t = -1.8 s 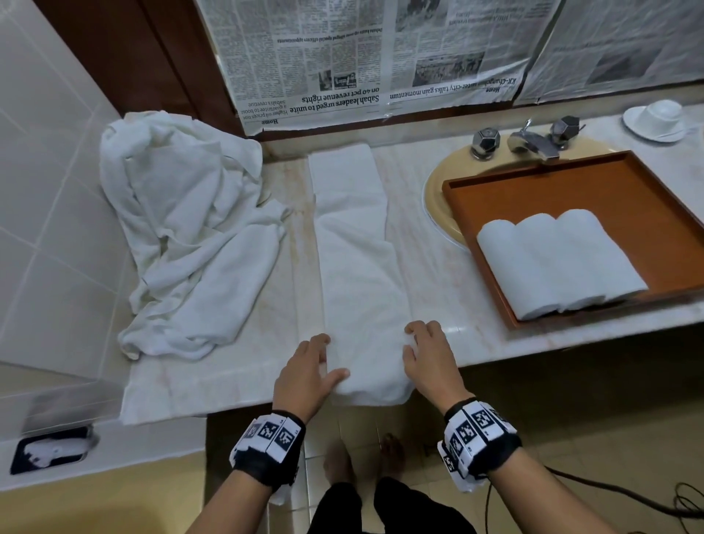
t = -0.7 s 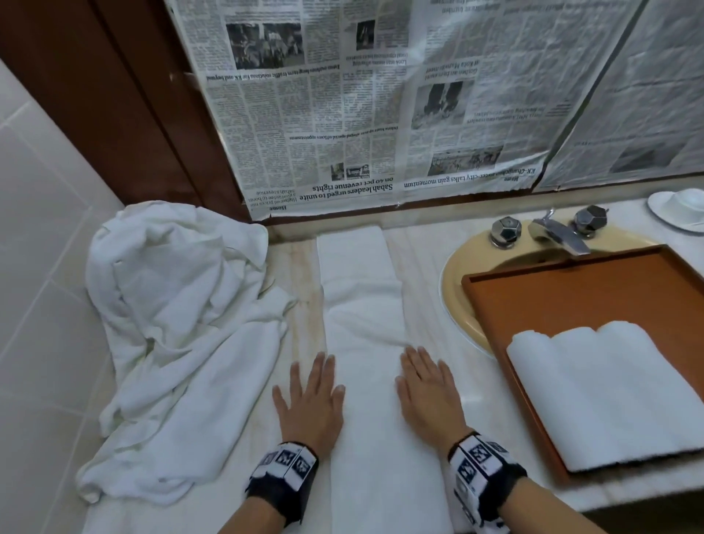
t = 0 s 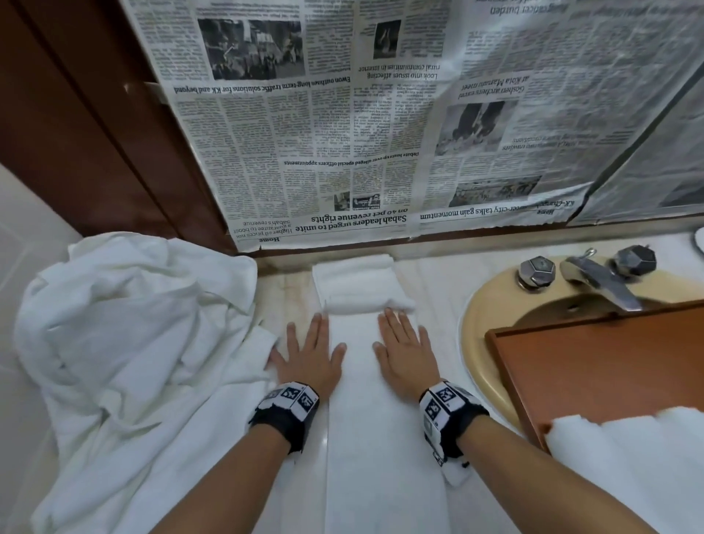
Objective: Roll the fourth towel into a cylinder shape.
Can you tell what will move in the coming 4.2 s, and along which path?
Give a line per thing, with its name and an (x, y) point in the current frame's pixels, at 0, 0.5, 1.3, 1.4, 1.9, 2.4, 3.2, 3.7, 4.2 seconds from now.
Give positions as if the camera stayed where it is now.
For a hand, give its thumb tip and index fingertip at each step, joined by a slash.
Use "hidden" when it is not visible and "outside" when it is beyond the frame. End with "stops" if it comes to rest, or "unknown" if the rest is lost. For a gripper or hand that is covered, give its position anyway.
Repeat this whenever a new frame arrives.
white hand towel: (372, 402) (376, 399) (382, 439) (381, 435) (379, 422) (391, 441) (384, 452) (389, 466) (393, 464)
left hand: (341, 343)/(322, 316) (361, 343)/(350, 316) (352, 387)/(343, 354) (359, 406)/(355, 372) (356, 397)/(347, 365) (360, 480)/(345, 433) outside outside outside
right hand: (380, 341)/(382, 314) (378, 322)/(379, 301) (392, 390)/(394, 356) (378, 420)/(376, 382) (390, 427)/(389, 388) (429, 464)/(421, 420) outside outside outside

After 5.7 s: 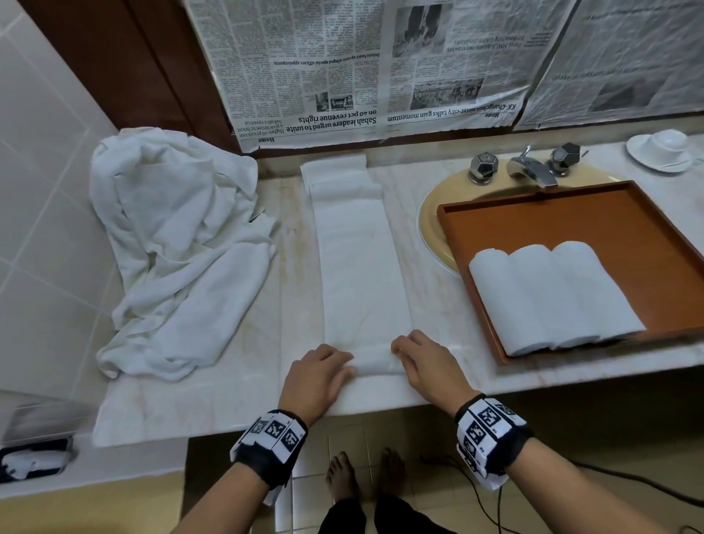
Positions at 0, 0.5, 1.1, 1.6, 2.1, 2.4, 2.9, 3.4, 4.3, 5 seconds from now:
white hand towel: (359, 270) (357, 271) (357, 272) (356, 270) (355, 268) (353, 268) (354, 278) (353, 278) (355, 283) (357, 289)
left hand: (352, 367)/(351, 360) (349, 361)/(351, 362) (344, 352)/(347, 344) (352, 355)/(351, 352) (343, 342)/(345, 333) (341, 335)/(338, 342) (356, 370)/(347, 353) (350, 348)/(340, 342) (347, 349)/(349, 344) (355, 359)/(347, 340)
right hand: (401, 356)/(395, 354) (396, 381)/(399, 371) (398, 354)/(393, 349) (391, 357)/(389, 351) (391, 341)/(383, 329) (386, 366)/(384, 349) (390, 349)/(384, 347) (383, 368)/(382, 348) (385, 378)/(381, 353) (377, 342)/(382, 341)

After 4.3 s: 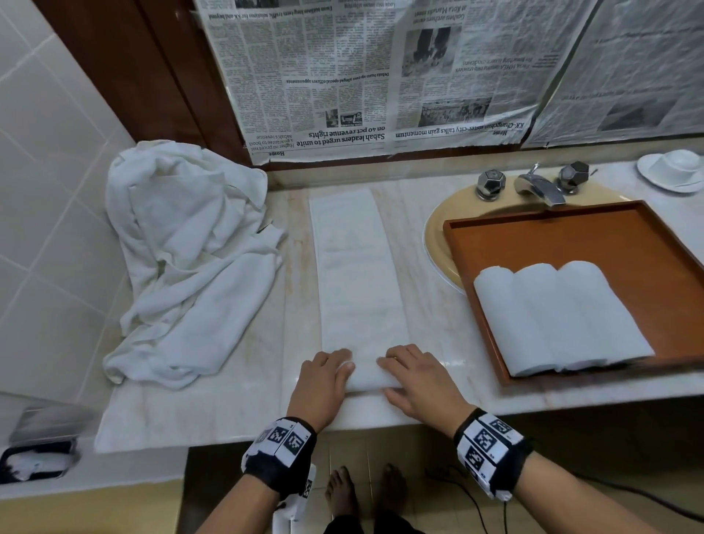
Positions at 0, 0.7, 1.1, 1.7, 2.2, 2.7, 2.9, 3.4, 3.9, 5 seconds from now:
white hand towel: (359, 297) (361, 303) (361, 303) (363, 305) (366, 308) (363, 307) (365, 312) (366, 317) (365, 319) (361, 338)
left hand: (349, 364)/(351, 358) (356, 374)/(350, 354) (361, 372)/(349, 358) (362, 367)/(356, 350) (360, 370)/(352, 346) (362, 367)/(352, 337) (362, 367)/(351, 341) (362, 363)/(352, 337) (361, 359)/(354, 333) (366, 374)/(358, 352)
right hand: (387, 395)/(383, 369) (379, 358)/(384, 356) (379, 369)/(384, 358) (381, 362)/(381, 350) (378, 364)/(376, 348) (376, 357)/(372, 336) (376, 349)/(376, 351) (377, 365)/(376, 336) (380, 360)/(378, 336) (371, 377)/(375, 353)

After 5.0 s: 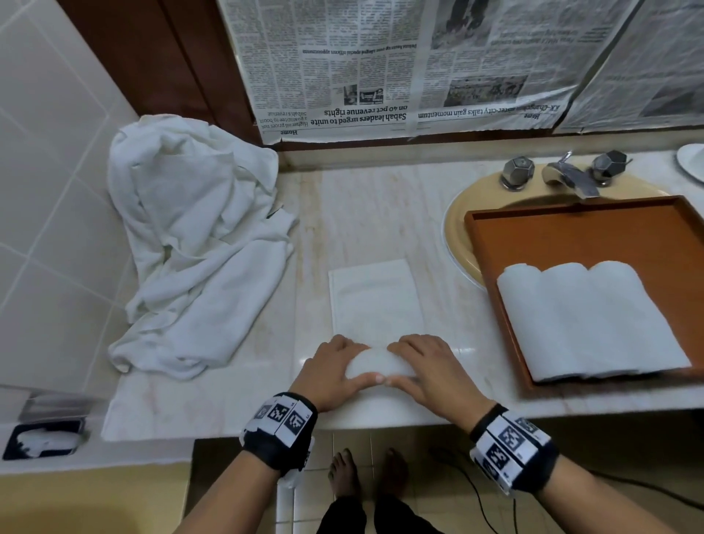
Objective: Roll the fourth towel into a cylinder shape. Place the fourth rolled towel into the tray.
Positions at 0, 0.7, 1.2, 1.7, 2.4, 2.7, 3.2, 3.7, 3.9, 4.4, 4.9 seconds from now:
white hand towel: (376, 336) (381, 335) (379, 345) (383, 339) (388, 333) (388, 327) (396, 366) (564, 355) (686, 357) outside outside
left hand: (382, 375)/(372, 348) (372, 347)/(362, 322) (372, 351)/(364, 345) (376, 342)/(369, 330) (378, 329)/(363, 321) (376, 337)/(348, 307) (393, 338)/(369, 318) (520, 315)/(497, 279) (599, 313)/(577, 278) outside/(695, 273) (701, 321)/(667, 271)
right hand: (387, 377)/(390, 351) (385, 365)/(387, 330) (386, 375)/(398, 342) (391, 376)/(398, 332) (393, 363)/(406, 322) (389, 346)/(402, 324) (387, 363)/(387, 341) (521, 340)/(524, 306) (612, 343)/(606, 304) outside outside

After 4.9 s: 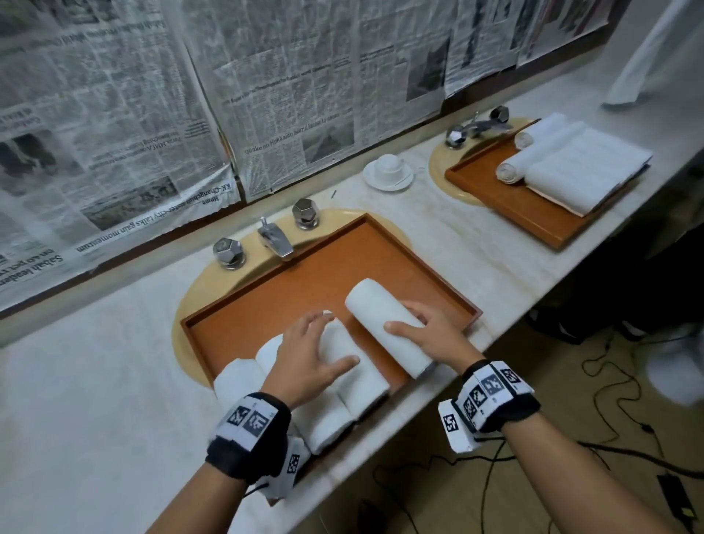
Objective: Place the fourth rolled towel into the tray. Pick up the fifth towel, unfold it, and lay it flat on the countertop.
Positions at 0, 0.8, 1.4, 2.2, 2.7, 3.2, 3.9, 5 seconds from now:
white hand towel: (391, 326) (372, 334) (370, 331) (380, 318) stops
white hand towel: outside outside outside outside outside outside outside (73, 375)
left hand: (358, 356)/(335, 313) (356, 374)/(324, 318) (311, 370)/(288, 333) outside outside outside outside outside
right hand: (385, 325)/(391, 305) (369, 330)/(372, 335) (353, 347)/(370, 302) outside/(41, 462) outside outside outside outside

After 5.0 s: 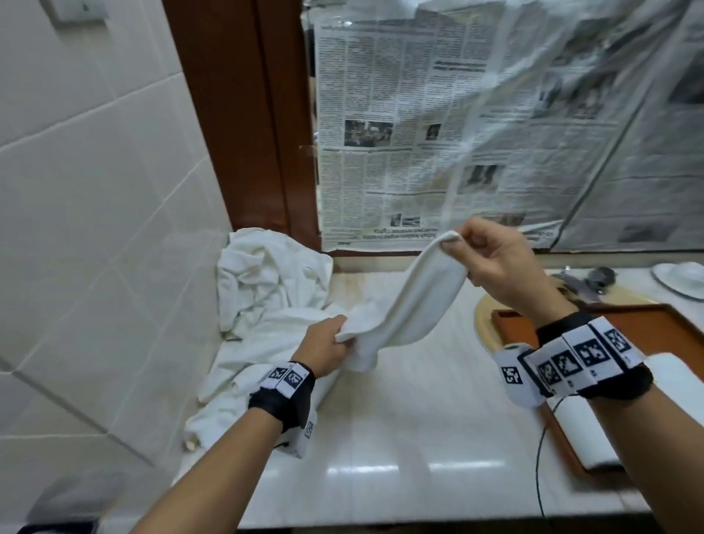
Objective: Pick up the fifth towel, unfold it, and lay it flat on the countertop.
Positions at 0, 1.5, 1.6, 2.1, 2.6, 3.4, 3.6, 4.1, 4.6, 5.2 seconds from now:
white hand towel: (401, 310) (407, 409) (400, 415) (401, 431) (419, 527) (409, 438) (411, 439) (407, 431) (400, 438) (404, 413)
left hand: (350, 339)/(345, 343) (429, 415)/(430, 401) (426, 427)/(412, 412) (416, 458)/(391, 442) (418, 530)/(408, 526) (364, 403)/(360, 404) (362, 398)/(357, 402) (360, 352)/(359, 354) (372, 304)/(367, 309) (358, 282)/(357, 285)
right hand: (444, 243)/(455, 255) (564, 397)/(567, 392) (550, 402)/(555, 399) (484, 452)/(495, 452) outside (565, 393)/(562, 395) (555, 381)/(560, 391) (527, 353)/(526, 360) (487, 307)/(486, 311) (456, 281)/(456, 282)

